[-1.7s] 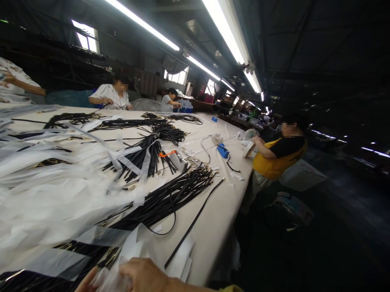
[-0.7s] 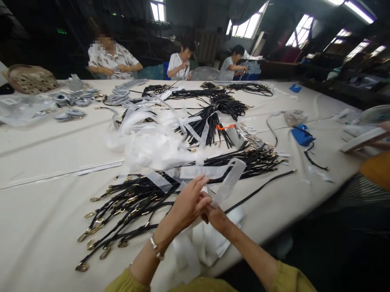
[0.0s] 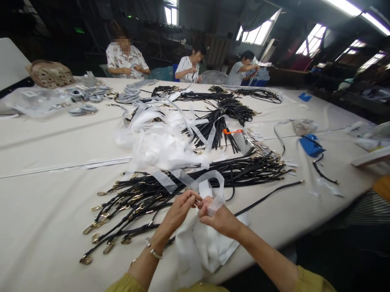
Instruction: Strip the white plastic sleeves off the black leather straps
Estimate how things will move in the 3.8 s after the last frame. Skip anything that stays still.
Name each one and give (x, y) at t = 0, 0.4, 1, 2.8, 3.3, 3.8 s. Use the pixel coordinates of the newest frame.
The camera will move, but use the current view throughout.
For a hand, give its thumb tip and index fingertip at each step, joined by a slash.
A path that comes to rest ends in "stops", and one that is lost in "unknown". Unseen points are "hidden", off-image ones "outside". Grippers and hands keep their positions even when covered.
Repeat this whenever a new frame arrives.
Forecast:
bundle of white plastic sleeves: (206, 235) (204, 235) (202, 224) hidden hidden (188, 232)
left hand: (196, 196)/(200, 201) (205, 210)/(206, 210) (174, 202)/(176, 205) unknown
right hand: (202, 218)/(203, 218) (198, 206)/(198, 209) (213, 197)/(210, 208) unknown

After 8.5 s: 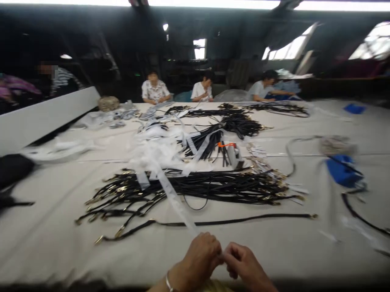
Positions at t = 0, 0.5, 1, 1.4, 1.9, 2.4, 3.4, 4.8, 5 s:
translucent white plastic sleeve: (177, 203) (131, 265) outside outside outside (77, 265) (84, 272) outside outside
black leather strap with gold clasps: (210, 223) (210, 223) (133, 234) (151, 240) (143, 239) (94, 252) (140, 276) (199, 274) (194, 277)
right hand: (218, 253)/(225, 261) (196, 241)/(199, 247) (141, 238)/(131, 233) (154, 240)/(148, 234) (111, 246)/(114, 250) (59, 252)/(71, 252) (113, 285)/(120, 284) (130, 272)/(130, 262) (133, 286)/outside

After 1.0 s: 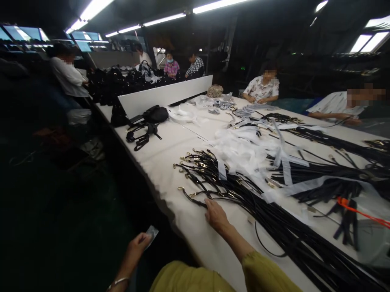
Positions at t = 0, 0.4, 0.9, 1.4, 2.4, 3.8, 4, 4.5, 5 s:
translucent white plastic sleeve: (151, 235) (160, 208) (165, 194) (188, 199) (187, 206) (199, 241) (202, 245) (209, 239) (208, 243)
black leather strap with gold clasps: (206, 206) (214, 223) (219, 222) (239, 225) (234, 263) outside outside outside outside
left hand: (153, 233)/(150, 246) (161, 206)/(158, 214) (166, 190)/(163, 199) (185, 191)/(186, 208) (190, 209)/(191, 211) (223, 258)/(214, 236) (225, 251)/(218, 242) (212, 231)/(206, 241) (217, 245)/(213, 247)
right hand: (208, 214)/(203, 202) (216, 225)/(212, 216) (193, 200)/(193, 203) (197, 189)/(198, 194) (206, 239)/(204, 239) (227, 250)/(221, 238) (224, 262)/(219, 265) (229, 247)/(221, 247) (217, 238)/(214, 231)

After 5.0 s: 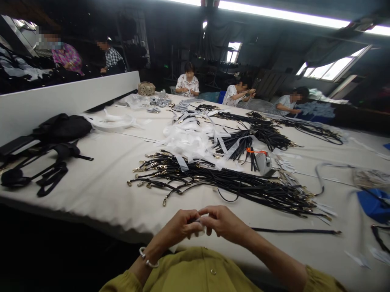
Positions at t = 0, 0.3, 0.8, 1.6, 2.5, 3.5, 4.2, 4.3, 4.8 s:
translucent white plastic sleeve: (197, 230) (195, 219) hidden hidden hidden hidden hidden hidden (168, 208)
black leather strap with gold clasps: (265, 230) (283, 233) (307, 245) (287, 246) (292, 218) (296, 222) (291, 245) (293, 243) (253, 238)
left hand: (204, 224)/(202, 229) (196, 221)/(198, 216) (199, 212)/(196, 214) (194, 211)/(195, 211) (193, 211)/(196, 214) (184, 213)/(187, 215) (186, 208)/(188, 214) (184, 209)/(188, 212) (178, 211)/(179, 214)
right hand: (203, 219)/(198, 217) (215, 230)/(203, 224) (210, 231)/(198, 223) (201, 205)/(200, 207) (191, 213)/(192, 216) unknown

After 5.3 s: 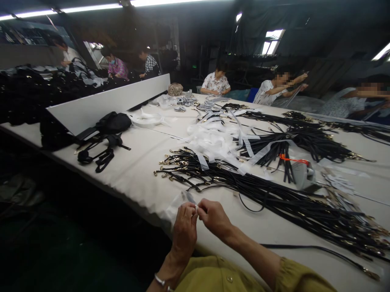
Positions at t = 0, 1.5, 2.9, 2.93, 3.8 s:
translucent white plastic sleeve: (185, 199) (131, 251) (113, 244) (90, 254) (138, 209)
black leather strap with gold clasps: (283, 247) (207, 247) (132, 191) (131, 191) (134, 152)
left hand: (194, 212)/(197, 216) (119, 248)/(128, 245) (115, 186)/(119, 191) (116, 183)/(119, 187) (142, 190)/(144, 190)
right hand: (197, 211)/(198, 215) (141, 241)/(150, 242) (138, 165)/(148, 165) (132, 163)/(141, 163) (96, 112)/(118, 112)

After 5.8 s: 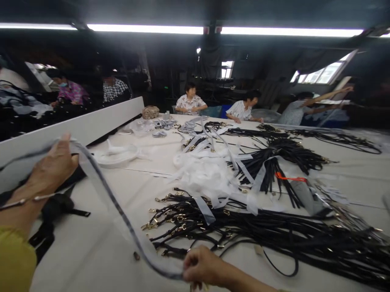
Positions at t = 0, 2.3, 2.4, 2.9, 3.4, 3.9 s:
translucent white plastic sleeve: (115, 207) hidden hidden hidden (156, 189) (156, 189)
black leather strap with gold clasps: (115, 203) hidden hidden hidden (156, 189) (156, 189)
black leather strap with gold clasps: (286, 274) outside outside outside outside hidden
right hand: (187, 278)/(183, 276) (289, 263)/(286, 248) (282, 262)/(277, 248) outside/(276, 280) (280, 269)/(270, 271) outside

